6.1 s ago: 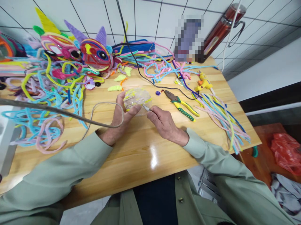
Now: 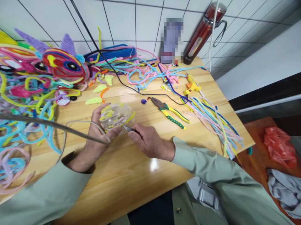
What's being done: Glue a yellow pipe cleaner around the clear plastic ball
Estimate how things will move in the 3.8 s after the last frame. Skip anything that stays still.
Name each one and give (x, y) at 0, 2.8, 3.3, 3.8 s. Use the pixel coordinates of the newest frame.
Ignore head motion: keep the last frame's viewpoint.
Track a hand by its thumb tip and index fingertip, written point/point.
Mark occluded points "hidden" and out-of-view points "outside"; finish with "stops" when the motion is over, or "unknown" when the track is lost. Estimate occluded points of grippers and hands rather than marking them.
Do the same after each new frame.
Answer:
small dark metal snips: (131, 129) (132, 128) (134, 123) (149, 116)
left hand: (119, 125)/(108, 105) (122, 124)/(111, 104) (124, 125)/(112, 104) (127, 128)/(113, 104)
right hand: (125, 134)/(130, 137) (126, 132)/(136, 136) (132, 130)/(137, 133) (129, 125)/(142, 121)

